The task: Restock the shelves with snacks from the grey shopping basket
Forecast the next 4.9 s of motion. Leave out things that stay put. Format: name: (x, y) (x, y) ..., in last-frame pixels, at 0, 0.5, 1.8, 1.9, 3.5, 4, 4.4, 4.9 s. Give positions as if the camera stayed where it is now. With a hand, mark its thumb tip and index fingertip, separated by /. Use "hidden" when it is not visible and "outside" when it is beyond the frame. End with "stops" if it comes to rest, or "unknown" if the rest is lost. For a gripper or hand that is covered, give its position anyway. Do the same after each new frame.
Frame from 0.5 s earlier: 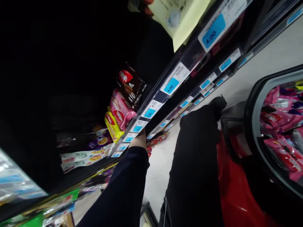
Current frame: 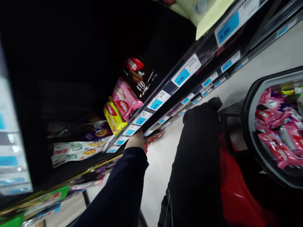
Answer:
white and blue pack with round biscuit pictures: hidden (156, 164) hidden hidden outside hidden outside outside

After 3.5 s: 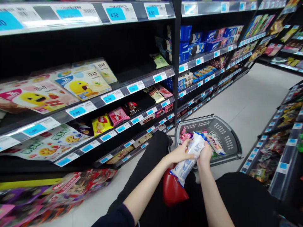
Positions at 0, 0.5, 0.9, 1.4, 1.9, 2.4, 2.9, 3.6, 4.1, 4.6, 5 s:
white and blue pack with round biscuit pictures: (188, 159) (200, 153) (209, 152) (213, 153) (210, 153) (198, 152) (205, 152) (213, 148) (202, 142) (212, 148) (217, 160)
left hand: (195, 153)/(193, 139) (201, 163)/(198, 141) (199, 153)/(202, 149) (196, 155)/(198, 148) (196, 154)/(195, 154) (190, 147)/(191, 150) (196, 153)/(194, 156) (198, 152)/(193, 156) (185, 141)/(185, 142) (184, 139)/(186, 153) (190, 148)/(190, 161)

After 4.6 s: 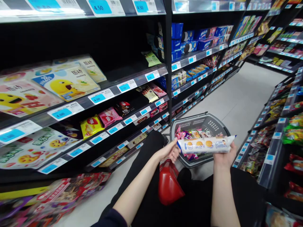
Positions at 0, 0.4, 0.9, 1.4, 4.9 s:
white and blue pack with round biscuit pictures: (205, 146) (210, 157) (204, 146) (194, 140) hidden
left hand: (178, 138)/(181, 152) (185, 147)/(185, 159) (179, 141)/(179, 144) (174, 133)/(175, 135) outside
right hand: (231, 141)/(226, 138) (248, 154)/(236, 156) (231, 137)/(221, 137) (213, 135)/(211, 136) unknown

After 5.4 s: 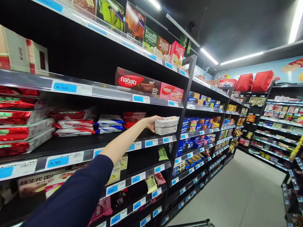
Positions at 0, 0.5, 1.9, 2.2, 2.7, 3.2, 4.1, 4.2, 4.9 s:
flat white wafer packet: (167, 122) outside outside outside outside outside outside outside outside
left hand: (165, 118)/(164, 126) outside outside outside outside outside outside outside outside

